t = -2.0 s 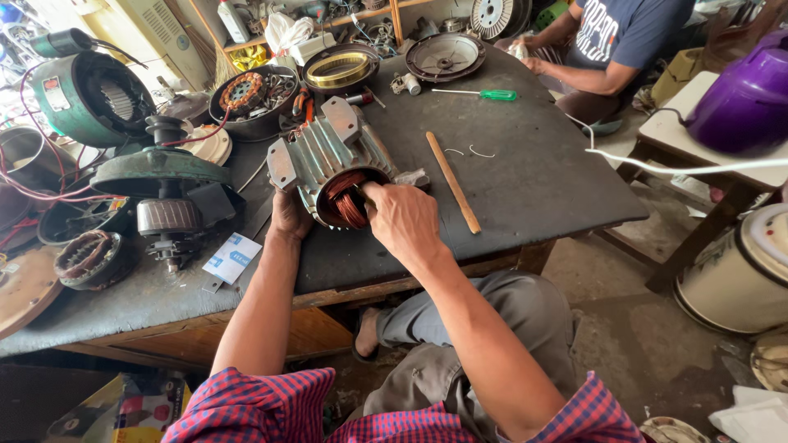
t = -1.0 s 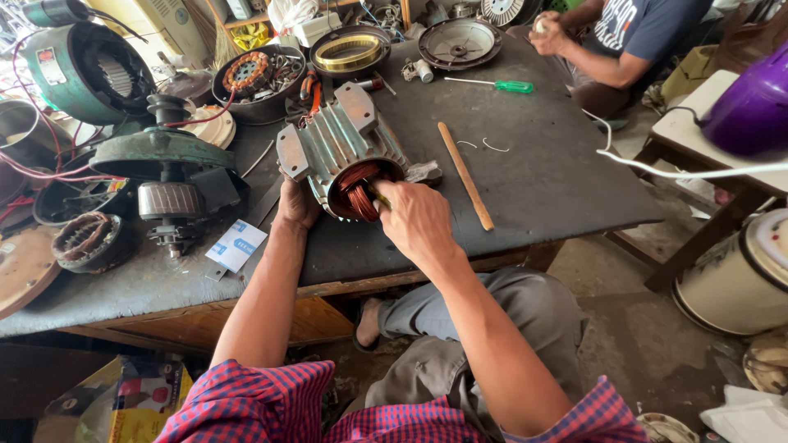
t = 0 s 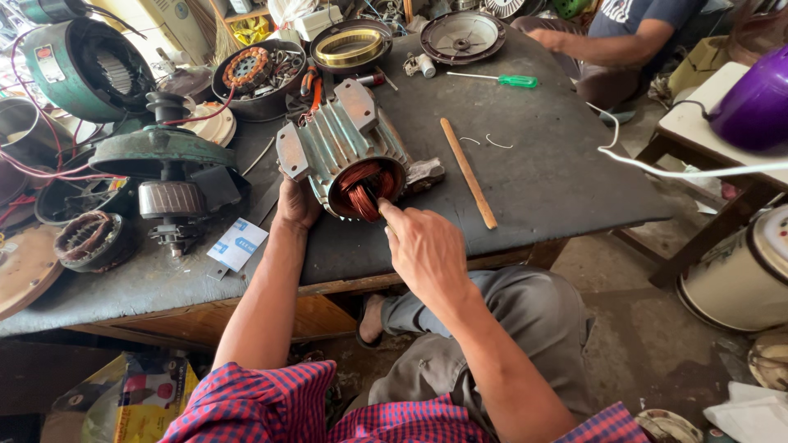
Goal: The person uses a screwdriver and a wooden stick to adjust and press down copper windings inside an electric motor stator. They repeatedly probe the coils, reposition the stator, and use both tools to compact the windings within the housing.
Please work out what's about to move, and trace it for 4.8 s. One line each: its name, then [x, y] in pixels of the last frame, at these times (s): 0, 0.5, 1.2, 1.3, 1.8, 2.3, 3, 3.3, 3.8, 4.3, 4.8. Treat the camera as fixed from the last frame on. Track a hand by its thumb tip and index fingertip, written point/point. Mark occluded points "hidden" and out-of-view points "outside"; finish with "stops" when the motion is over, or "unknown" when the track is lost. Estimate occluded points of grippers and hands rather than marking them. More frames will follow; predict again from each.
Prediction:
yellow-handled screwdriver: [391, 203] [396, 206] [394, 210] [394, 211] [393, 214] [459, 195] [469, 146] stops
flat wooden stick: [468, 174] [468, 174] [468, 174] [468, 174] [468, 174] [468, 174] [459, 166] [460, 182] [470, 204] [431, 224] [398, 209]
left hand: [285, 174]/[318, 145] [282, 175]/[315, 149] [290, 180]/[312, 156] [293, 180]/[312, 156] [292, 180]/[312, 157] [291, 179]/[313, 156] [280, 167]/[313, 141] [279, 165]/[314, 138] [277, 163]/[312, 136] stops
right hand: [388, 229]/[384, 201] [388, 211]/[390, 188] [383, 227]/[377, 204] [385, 230]/[380, 206] [391, 225]/[387, 198] [455, 199]/[455, 188] [465, 208]/[468, 187] [493, 213]/[488, 190] [445, 186]/[448, 178] [396, 198]/[394, 183] [370, 184]/[372, 172]

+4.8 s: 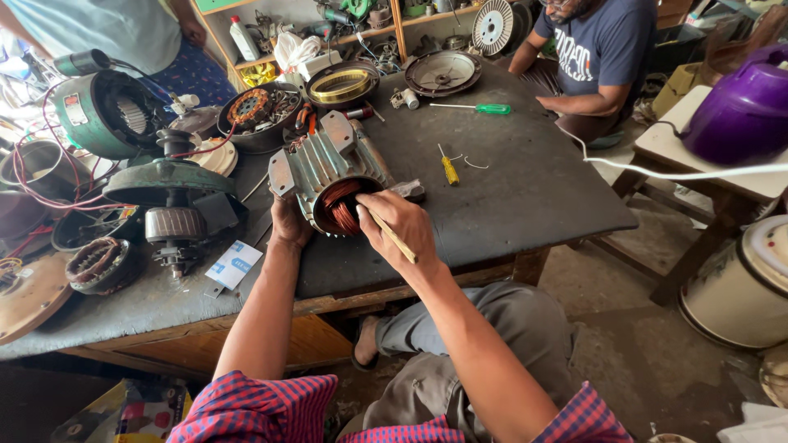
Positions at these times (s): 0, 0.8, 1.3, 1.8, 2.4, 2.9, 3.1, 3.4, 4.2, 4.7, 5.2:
flat wooden stick: [384, 228] [385, 261] [411, 242] [391, 216] [396, 260] [391, 230] [383, 225] [386, 222] [394, 254] [396, 266] [402, 275]
left hand: [272, 187]/[308, 164] [278, 191]/[308, 168] [276, 191]/[308, 168] [275, 193]/[307, 170] [275, 194]/[309, 171] [279, 190]/[311, 168] [279, 190]/[311, 168] [281, 191]/[312, 168] [287, 193]/[312, 172] [279, 193]/[313, 171] [280, 195]/[314, 171]
right hand: [359, 206]/[361, 195] [366, 240]/[363, 225] [386, 221]/[382, 210] [366, 198]/[366, 191] [375, 236]/[373, 223] [366, 206]/[367, 195] [361, 206]/[363, 195] [362, 205]/[362, 195] [374, 245]/[366, 226] [376, 265]/[369, 244] [381, 273]/[374, 254]

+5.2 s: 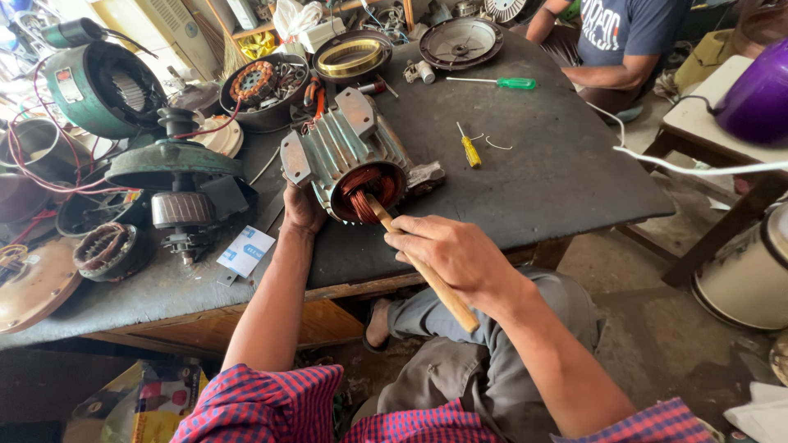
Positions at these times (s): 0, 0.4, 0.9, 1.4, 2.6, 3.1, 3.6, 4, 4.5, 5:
finned motor stator with copper windings: [345, 156] [344, 158] [345, 161] [344, 160] [345, 163] [345, 165] [347, 171] [348, 176] stops
yellow-handled screwdriver: [469, 148] [469, 148] [469, 148] [469, 148] [469, 148] [469, 148] [470, 151] [447, 216] [411, 225] [406, 232]
flat wooden stick: [420, 262] [444, 227] [422, 238] [423, 265] [436, 255] [491, 179] [413, 154] stops
left hand: [288, 177]/[321, 150] [291, 176]/[322, 153] [290, 181]/[320, 156] [288, 182]/[320, 156] [289, 186]/[319, 158] [295, 186]/[321, 162] [301, 194]/[321, 169] [303, 200]/[323, 176] [302, 202]/[323, 180] [303, 204]/[324, 182]
right hand: [397, 260]/[391, 240] [417, 207]/[411, 191] [394, 212]/[392, 199] [399, 243]/[391, 218] [411, 232]/[407, 218] [467, 166]/[466, 151] [473, 153]/[466, 142] [446, 217]/[438, 197] [413, 232]/[404, 210] [396, 225]/[392, 211]

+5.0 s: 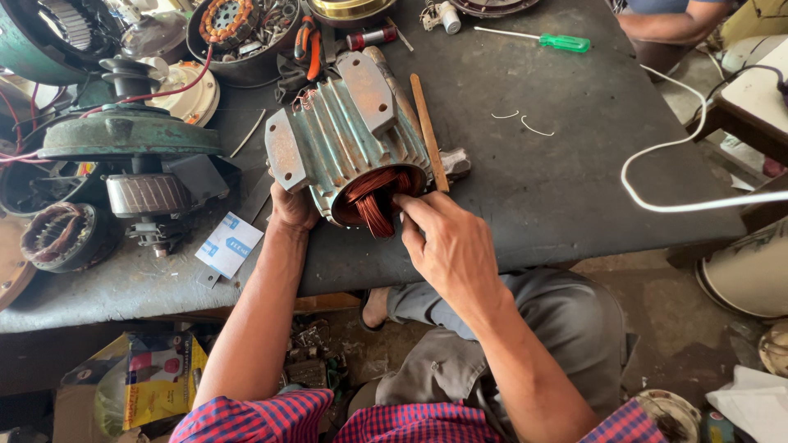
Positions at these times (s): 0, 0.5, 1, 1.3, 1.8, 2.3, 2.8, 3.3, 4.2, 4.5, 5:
right hand: [404, 217]/[399, 199] [408, 223]/[397, 202] [407, 224]/[397, 203] [409, 223]/[399, 201] [405, 228]/[394, 205] [401, 230]/[391, 209] [402, 235]/[391, 209] [400, 233]/[392, 205] [400, 231]/[392, 203] [401, 229]/[393, 203] [404, 225]/[393, 204]

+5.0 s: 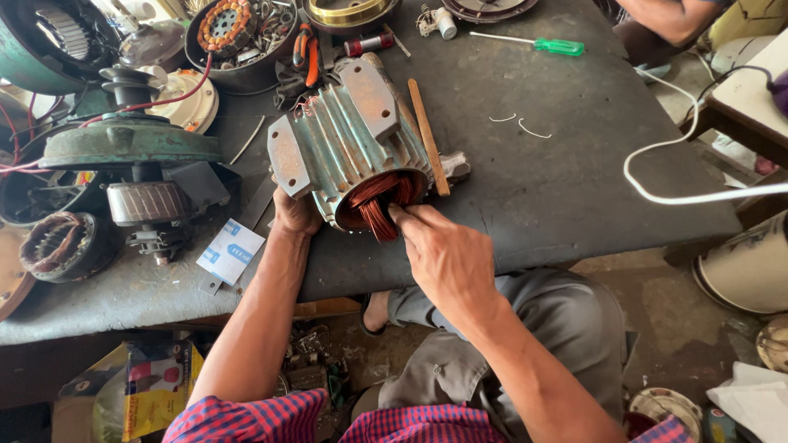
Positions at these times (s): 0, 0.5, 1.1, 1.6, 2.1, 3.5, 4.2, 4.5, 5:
yellow-handled screwdriver: hidden hidden hidden hidden [426, 236] hidden hidden hidden [400, 226]
right hand: [405, 229]/[394, 208] [402, 238]/[393, 212] [403, 238]/[394, 210] [404, 237]/[395, 209] [425, 242]/[419, 216] [399, 240]/[389, 210] [403, 233]/[393, 206] [396, 240]/[390, 203] [395, 240]/[389, 200]

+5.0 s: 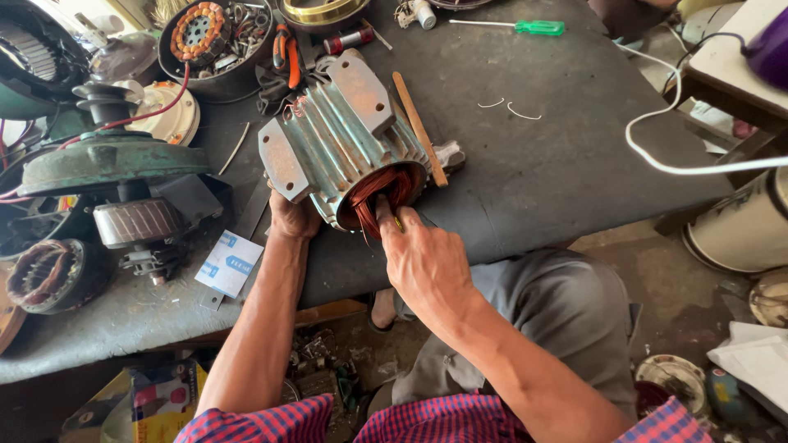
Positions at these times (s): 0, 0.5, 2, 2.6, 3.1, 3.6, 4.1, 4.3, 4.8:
yellow-handled screwdriver: [398, 221] [399, 215] hidden [408, 215] [407, 223] [406, 232] [406, 241] [405, 245] [403, 236]
left hand: [285, 178]/[309, 153] [289, 169]/[307, 144] [293, 163]/[306, 137] [284, 170]/[300, 145] [277, 176]/[297, 151] [290, 183]/[297, 154] [288, 183]/[298, 157] stops
right hand: [395, 236]/[385, 197] [393, 225]/[384, 192] [406, 245]/[404, 209] [404, 217]/[395, 196] [408, 226]/[398, 204] [401, 236]/[384, 208] [398, 237]/[388, 211] [399, 242]/[392, 212] [401, 243]/[395, 208]

